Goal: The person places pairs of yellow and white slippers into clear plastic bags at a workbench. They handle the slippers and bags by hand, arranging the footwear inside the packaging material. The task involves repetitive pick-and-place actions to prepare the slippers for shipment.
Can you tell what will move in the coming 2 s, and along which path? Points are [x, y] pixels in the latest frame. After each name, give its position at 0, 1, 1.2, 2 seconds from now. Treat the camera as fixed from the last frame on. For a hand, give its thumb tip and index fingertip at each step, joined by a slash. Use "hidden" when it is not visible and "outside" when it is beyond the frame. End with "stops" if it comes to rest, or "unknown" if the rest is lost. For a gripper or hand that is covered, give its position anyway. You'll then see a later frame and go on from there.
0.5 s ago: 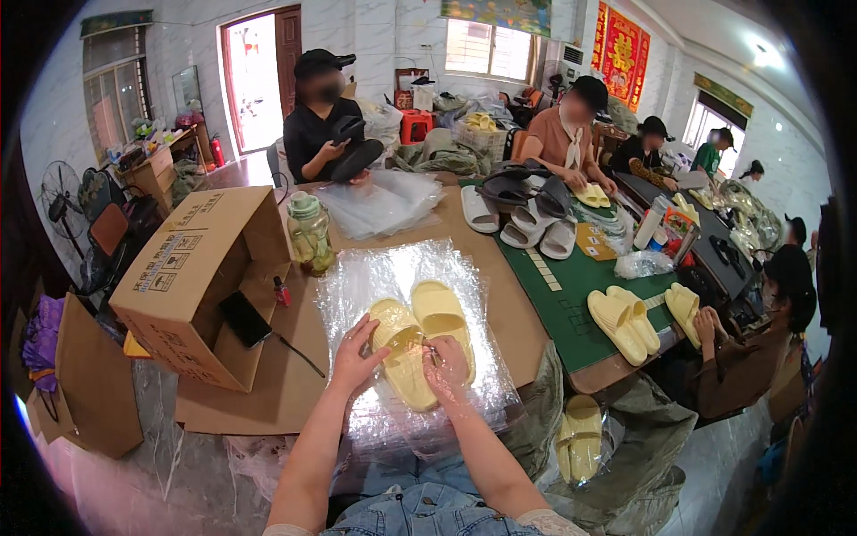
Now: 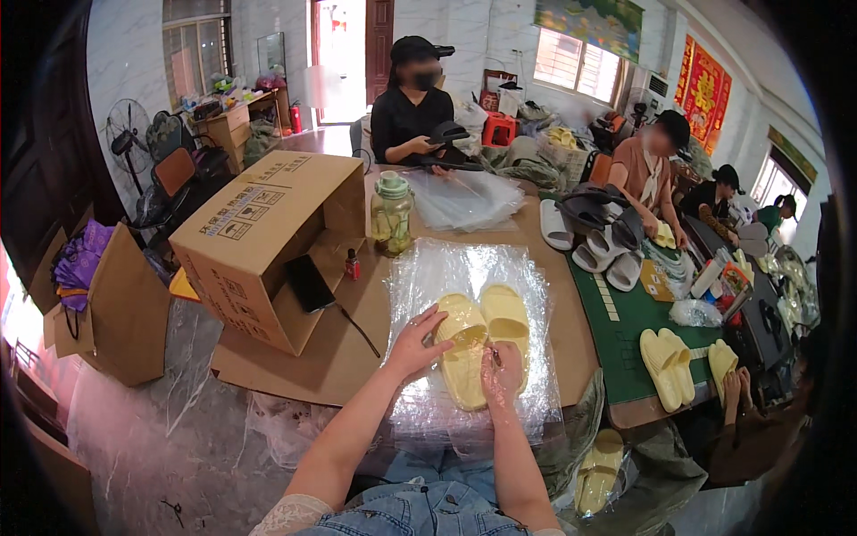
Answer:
left hand: [450, 345]/[443, 313] [319, 276]/[283, 255] [322, 277]/[284, 255] [351, 296]/[309, 265]

